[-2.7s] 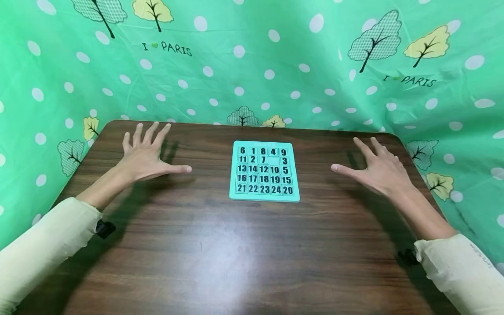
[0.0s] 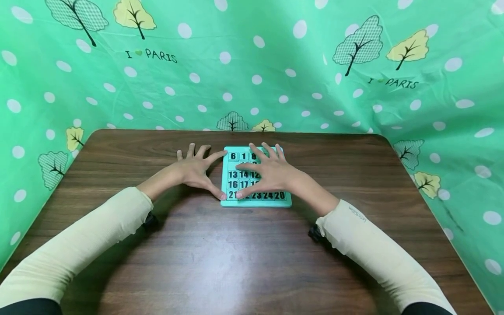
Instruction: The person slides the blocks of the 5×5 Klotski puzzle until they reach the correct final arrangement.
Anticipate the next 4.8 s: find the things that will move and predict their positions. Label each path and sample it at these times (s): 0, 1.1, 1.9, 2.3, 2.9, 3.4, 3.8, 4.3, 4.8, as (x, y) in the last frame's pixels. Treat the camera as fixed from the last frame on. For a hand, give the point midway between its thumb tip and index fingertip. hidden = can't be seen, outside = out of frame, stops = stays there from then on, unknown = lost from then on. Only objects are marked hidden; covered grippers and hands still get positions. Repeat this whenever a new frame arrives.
number 2 tile: (247, 165) (247, 165) (254, 163) (248, 154) stops
number 8 tile: (254, 157) (254, 157) (254, 157) (254, 157) (244, 164) stops
number 9 tile: (274, 157) (274, 157) (274, 157) (274, 157) (273, 156) (273, 156) (273, 156) (260, 155) (260, 155)
number 11 tile: (243, 165) (244, 165) (244, 165) (245, 164) (249, 164) (257, 163) stops
right hand: (244, 180) (248, 172) (261, 178) (256, 178) (254, 179) (279, 168) (283, 168) (283, 175) (275, 177)

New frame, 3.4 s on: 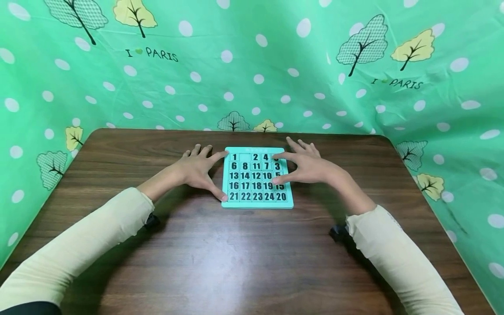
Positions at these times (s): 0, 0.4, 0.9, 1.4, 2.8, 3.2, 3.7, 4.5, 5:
number 3 tile: (277, 166) (277, 166) (278, 166) (276, 157) (276, 158) (266, 157) (266, 157) (266, 157) (255, 158)
number 4 tile: (265, 157) (265, 157) (265, 157) (265, 157) (265, 157) (265, 157) (261, 167) (265, 167) (266, 166)
number 7 tile: (267, 166) (267, 166) (267, 166) (269, 166) (277, 166) (278, 166) (276, 157) stops
number 9 tile: (276, 157) (276, 158) (264, 157) (264, 157) (264, 157) (264, 157) (264, 157) (256, 166) (255, 166)
number 11 tile: (256, 166) (256, 166) (256, 166) (256, 166) (256, 166) (256, 166) (272, 168) hidden hidden
right hand: (281, 169) (285, 169) (285, 176) (277, 178) (283, 169) (281, 175) (269, 177) stops

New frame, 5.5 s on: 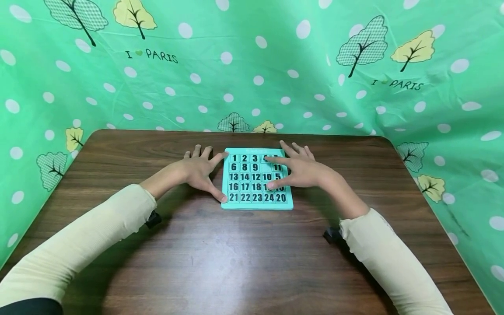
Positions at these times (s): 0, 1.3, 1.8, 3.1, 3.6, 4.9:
right hand: (275, 172) (289, 185) (278, 184) (274, 177) (270, 179) (283, 169)

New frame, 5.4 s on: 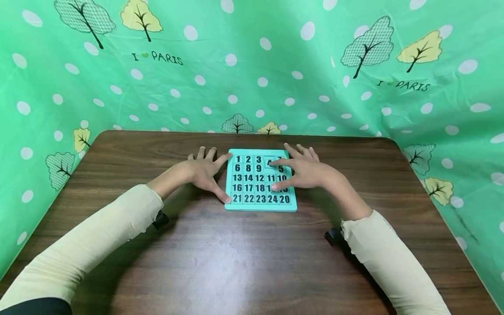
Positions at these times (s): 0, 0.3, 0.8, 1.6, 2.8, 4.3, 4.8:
number 4 tile: (269, 163) (269, 159) (269, 159) (269, 159) (270, 159) (259, 159) (259, 159)
number 11 tile: (271, 178) (271, 178) (271, 170) hidden (280, 168) stops
right hand: (279, 177) (272, 178) (278, 184) (270, 182) (275, 173) (283, 173) (270, 171)

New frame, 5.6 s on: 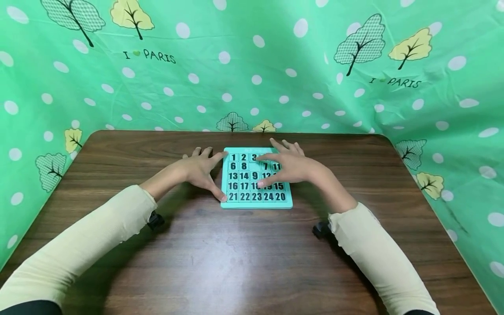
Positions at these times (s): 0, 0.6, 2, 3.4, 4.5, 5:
number 7 tile: (265, 167) (260, 167) (248, 166) (248, 166) (244, 166) (233, 166)
number 8 tile: (244, 166) (244, 166) (244, 174) (255, 176) stops
number 14 tile: (243, 176) (243, 176) (243, 176) (243, 176) hidden (255, 167)
right hand: (266, 173) (271, 180) (255, 185) (260, 188) (250, 185) (258, 180)

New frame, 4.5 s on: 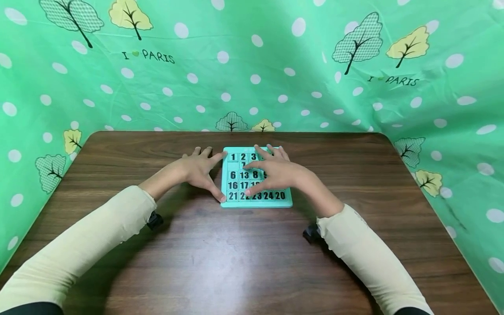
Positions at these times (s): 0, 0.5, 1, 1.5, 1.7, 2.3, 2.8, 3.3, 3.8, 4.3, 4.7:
number 7 tile: (243, 165) (233, 166) (233, 166) (233, 166) (233, 166) (243, 165) stops
number 13 tile: (244, 175) (244, 175) (244, 175) (254, 175) stops
number 14 tile: hidden (254, 166) (243, 166) (243, 166) (244, 166) (244, 175) stops
right hand: (249, 184) (258, 179) (266, 183) (263, 186) (253, 182) (250, 180) (249, 178) (270, 189) (268, 190) (241, 178) (256, 183)

